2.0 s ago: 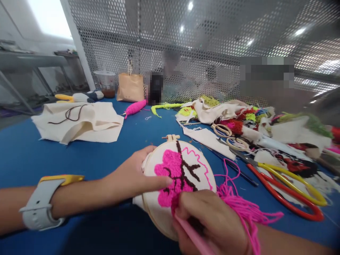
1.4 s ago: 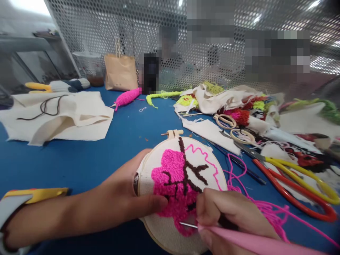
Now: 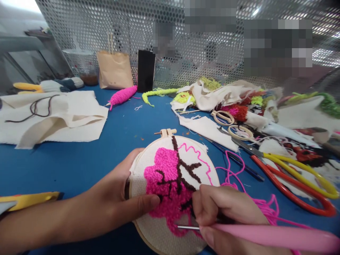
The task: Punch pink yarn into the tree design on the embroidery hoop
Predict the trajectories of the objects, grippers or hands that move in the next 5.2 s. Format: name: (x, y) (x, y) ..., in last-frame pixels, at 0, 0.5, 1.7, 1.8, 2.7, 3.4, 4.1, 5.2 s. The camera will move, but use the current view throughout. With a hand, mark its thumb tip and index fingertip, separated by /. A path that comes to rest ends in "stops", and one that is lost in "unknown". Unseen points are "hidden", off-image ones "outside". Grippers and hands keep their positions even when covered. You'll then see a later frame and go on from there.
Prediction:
wooden embroidery hoop with tree design: (174, 193) (175, 194) (175, 193) (175, 193) (174, 192) (174, 193) (174, 193) (176, 207)
pink punch needle: (255, 235) (244, 244) outside (212, 252) (268, 250) (268, 245) (251, 242) outside
loose bundle of pink yarn: (260, 207) (257, 209) (255, 209) (255, 209) (259, 208) (259, 208) (263, 207) (261, 219)
left hand: (163, 193)/(166, 152) (161, 194)/(165, 151) (158, 189)/(161, 154) (158, 189)/(161, 152) (158, 186)/(160, 150) (160, 187)/(158, 151) (159, 186)/(159, 150) (159, 195)/(165, 159)
right hand: (199, 224)/(217, 235) (191, 231)/(201, 238) (179, 241)/outside (184, 230)/(192, 248) (205, 231)/(211, 243) (202, 233)/(207, 239) (186, 254)/(183, 234) (191, 253)/outside

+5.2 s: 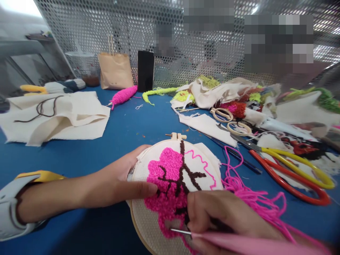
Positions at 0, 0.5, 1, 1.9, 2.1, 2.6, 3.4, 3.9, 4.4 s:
pink punch needle: (247, 244) (244, 245) (235, 244) (254, 234) (214, 247) (255, 228) (255, 232) (222, 250) (232, 246)
right hand: (190, 236)/(207, 243) (192, 230)/(205, 240) (184, 251)/(196, 254) (188, 225)/(203, 232) outside (192, 233)/(211, 234) (190, 233)/(208, 236) (181, 253)/outside unknown

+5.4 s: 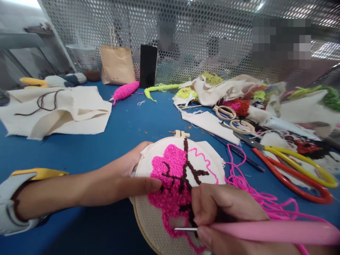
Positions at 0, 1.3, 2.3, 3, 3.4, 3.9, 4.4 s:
wooden embroidery hoop with tree design: (179, 194) (179, 194) (180, 195) (180, 195) (183, 196) (184, 198) (183, 200)
pink punch needle: (260, 232) (260, 231) (193, 253) (260, 231) (227, 243) (197, 253) (227, 253)
loose bundle of pink yarn: (261, 201) (261, 200) (261, 213) (262, 203) (264, 210) (266, 217) (262, 211)
right hand: (193, 229)/(209, 233) (192, 227)/(209, 232) (177, 246)/(192, 239) (188, 229)/(207, 234) unknown

